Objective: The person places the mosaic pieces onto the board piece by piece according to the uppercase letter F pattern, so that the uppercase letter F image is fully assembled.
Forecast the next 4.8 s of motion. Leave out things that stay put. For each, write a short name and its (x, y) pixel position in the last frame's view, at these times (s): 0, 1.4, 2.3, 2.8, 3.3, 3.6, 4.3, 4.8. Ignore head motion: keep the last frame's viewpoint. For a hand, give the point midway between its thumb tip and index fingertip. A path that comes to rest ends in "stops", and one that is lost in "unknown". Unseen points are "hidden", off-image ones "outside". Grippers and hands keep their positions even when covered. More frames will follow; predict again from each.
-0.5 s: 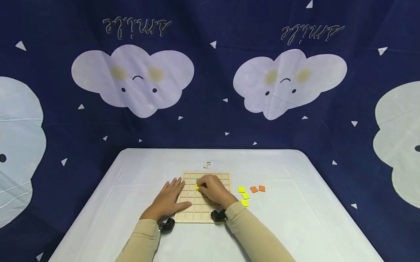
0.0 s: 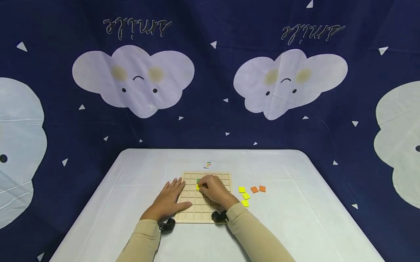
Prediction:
yellow square tile: (242, 190) (242, 189) (234, 181) (206, 183) (198, 194) stops
right hand: (198, 188) (240, 191) (233, 182) (206, 186) (198, 195) (197, 197) (221, 182) (247, 195)

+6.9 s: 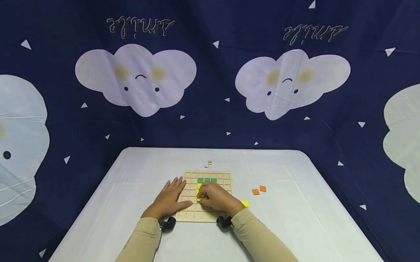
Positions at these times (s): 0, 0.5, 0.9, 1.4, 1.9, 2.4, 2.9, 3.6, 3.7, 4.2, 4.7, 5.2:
yellow square tile: (245, 204) (245, 204) (245, 204) (245, 204) (244, 205) (243, 207) (225, 204) (198, 208) stops
right hand: (199, 201) (199, 201) (207, 199) (244, 203) (248, 208) (244, 209) (225, 206) (198, 210) (199, 210) (199, 210) (232, 192) (256, 194)

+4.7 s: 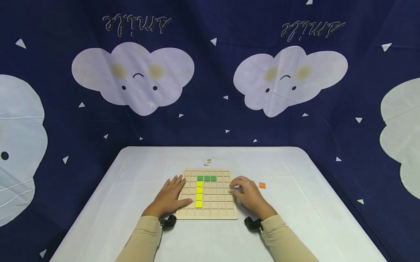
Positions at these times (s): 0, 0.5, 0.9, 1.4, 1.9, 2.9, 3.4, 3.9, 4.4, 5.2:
orange square tile: (255, 189) (255, 190) (256, 190) (256, 190) (249, 189) (213, 194) (206, 191) stops
right hand: (232, 190) (255, 191) (256, 191) (257, 191) (248, 190) (212, 194) (205, 192) (214, 188) (257, 185) (262, 188)

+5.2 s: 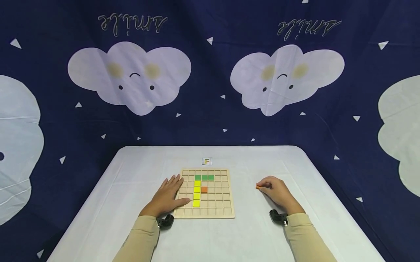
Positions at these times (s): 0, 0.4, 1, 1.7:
orange square tile: (259, 187) (238, 187) (212, 190) (212, 190)
right hand: (260, 187) (238, 188) (213, 189) (214, 190)

